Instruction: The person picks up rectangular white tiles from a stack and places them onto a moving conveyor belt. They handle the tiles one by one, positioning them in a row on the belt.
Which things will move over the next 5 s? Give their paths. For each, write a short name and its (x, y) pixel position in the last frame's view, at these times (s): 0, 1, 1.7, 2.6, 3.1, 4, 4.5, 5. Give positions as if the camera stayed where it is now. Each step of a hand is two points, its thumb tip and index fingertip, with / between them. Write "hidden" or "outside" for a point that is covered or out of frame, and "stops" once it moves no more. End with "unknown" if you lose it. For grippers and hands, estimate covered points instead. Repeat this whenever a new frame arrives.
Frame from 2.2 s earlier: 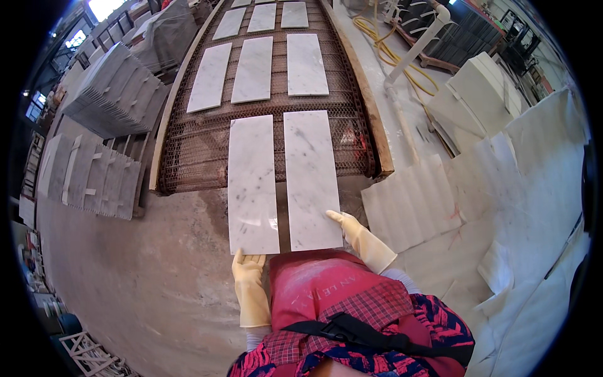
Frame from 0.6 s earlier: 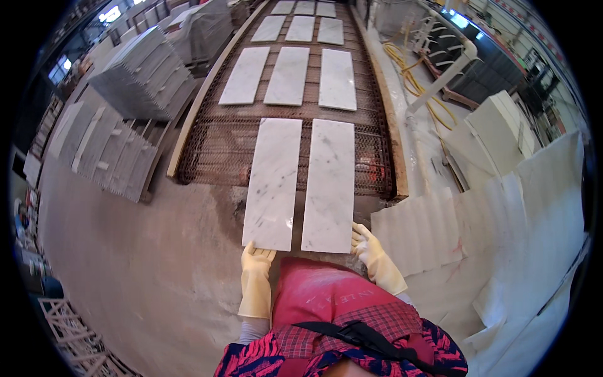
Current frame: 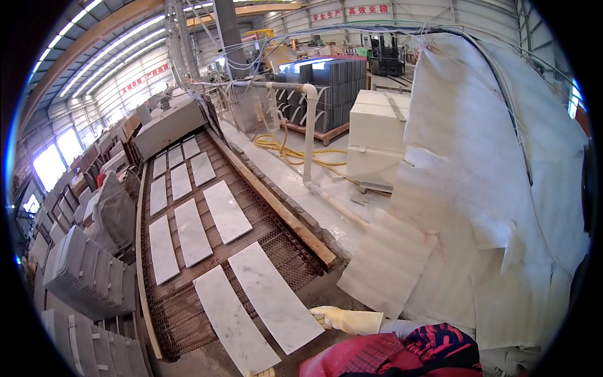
left hand: (252, 352)/(258, 344) (243, 371)/(249, 363) (243, 368)/(249, 360) (242, 367)/(248, 360) (245, 367)/(249, 359) outside outside outside
right hand: (312, 310)/(305, 314) (304, 318)/(303, 316) (305, 314)/(301, 314) (305, 314)/(302, 315) (313, 308)/(306, 311) (361, 308)/(369, 314) (318, 350)/(319, 349) outside

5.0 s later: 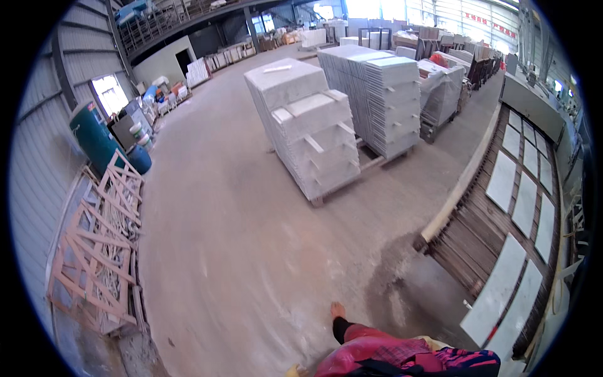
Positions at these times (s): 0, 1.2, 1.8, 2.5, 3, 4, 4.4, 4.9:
bunch of white marble tiles: hidden hidden (292, 98) (296, 107) (296, 106) (301, 111) (300, 124) (287, 145)
left hand: (296, 356)/(298, 357) (231, 191)/(234, 194) (238, 188)/(241, 194) (258, 130)/(259, 133) (267, 103)/(262, 100) (267, 111)/(265, 107) (262, 115)/(261, 112) (257, 122)/(261, 119)
right hand: (410, 342)/(408, 343) (315, 162)/(315, 164) (317, 75)/(327, 74) (321, 77)/(325, 79) (322, 76)/(325, 79) (333, 78)/(323, 83) (332, 83)/(326, 88) (325, 105)/(315, 111)

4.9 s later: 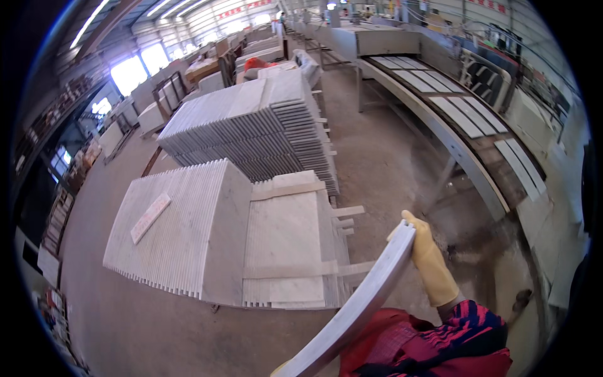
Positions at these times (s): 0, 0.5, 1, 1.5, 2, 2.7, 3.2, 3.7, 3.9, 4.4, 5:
bunch of white marble tiles: (358, 306) (420, 328) (489, 315) (511, 300) (527, 252) (530, 226) (527, 233) (524, 252) stops
left hand: (282, 338)/(269, 327) (364, 344)/(360, 331) (472, 295)/(472, 287) (512, 249)/(516, 243) (524, 200)/(525, 199) (532, 220)/(524, 216) (539, 251)/(530, 253) (539, 276)/(534, 276) (544, 263)/(540, 262) (537, 273)/(531, 272) (538, 277)/(533, 276)
right hand: (409, 211)/(395, 233) (503, 265)/(490, 276) (558, 291)/(548, 294) (564, 301)/(558, 298) (572, 245)/(566, 243) (551, 173)/(547, 180) (537, 169)/(534, 181) (532, 189)/(530, 197) stops

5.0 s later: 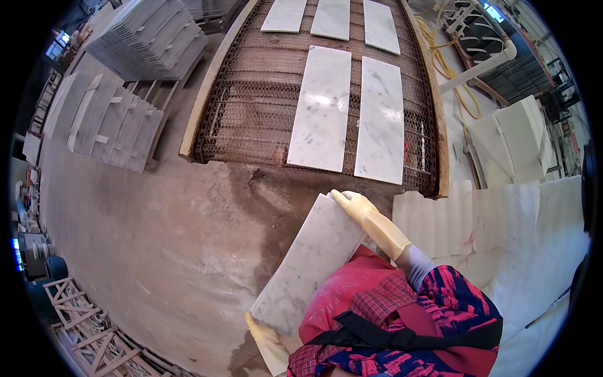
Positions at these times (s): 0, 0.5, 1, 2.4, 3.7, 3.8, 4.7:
bunch of white marble tiles: (307, 264) (307, 265) (306, 261) (314, 234) (326, 195) stops
left hand: (245, 312)/(258, 303) (245, 312)/(259, 304) (242, 306)/(257, 301) (247, 286)/(259, 277) (275, 252)/(285, 240) stops
right hand: (335, 192)/(339, 199) (337, 196)/(340, 202) (339, 191)/(343, 199) (342, 159)/(344, 166) (336, 119)/(334, 128) (335, 121)/(335, 128) (330, 122)/(333, 123)

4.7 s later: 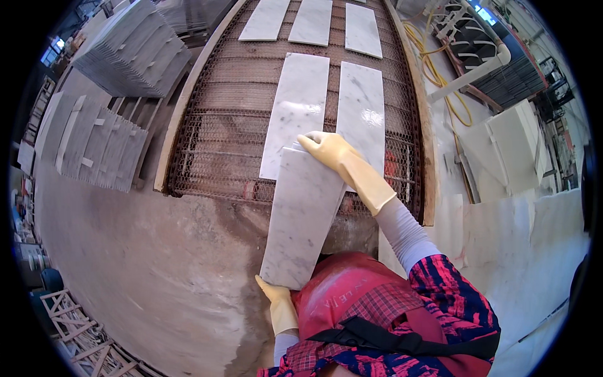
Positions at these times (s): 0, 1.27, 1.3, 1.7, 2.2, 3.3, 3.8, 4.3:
bunch of white marble tiles: (301, 219) (304, 216) (304, 216) (302, 218) (302, 217) (298, 224) (311, 208) (316, 200)
right hand: (301, 140)/(306, 140) (297, 149)/(307, 144) (297, 149)/(307, 144) (297, 147)/(306, 141) (343, 195)/(343, 206) (306, 273)/(308, 273) (326, 254)/(323, 255) (320, 255)/(321, 256)

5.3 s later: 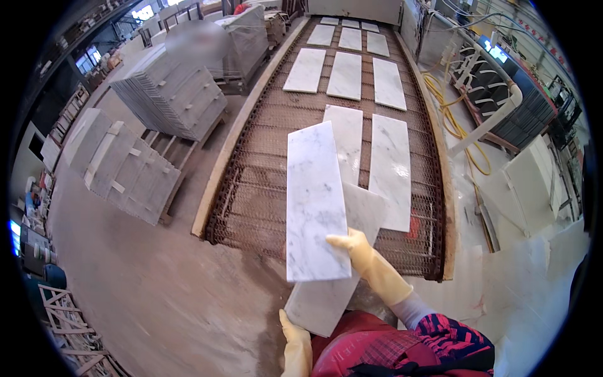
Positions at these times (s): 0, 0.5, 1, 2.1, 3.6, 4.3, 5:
bunch of white marble tiles: (334, 283) (334, 262) (333, 261) (336, 254) (324, 305) (330, 305) (333, 304)
white marble tile: (316, 201) (280, 141) (279, 147) stops
left hand: (279, 310)/(295, 302) (285, 312)/(290, 309) (283, 311)/(289, 307) (302, 312)/(291, 300) (281, 340)/(296, 334) (292, 348)/(306, 342) (288, 345)/(299, 339)
right hand: (328, 238)/(322, 231) (283, 160)/(281, 159) (288, 175)/(286, 176) (332, 290)/(328, 283) (324, 347)/(319, 345) (338, 356)/(335, 356) (349, 354)/(352, 358)

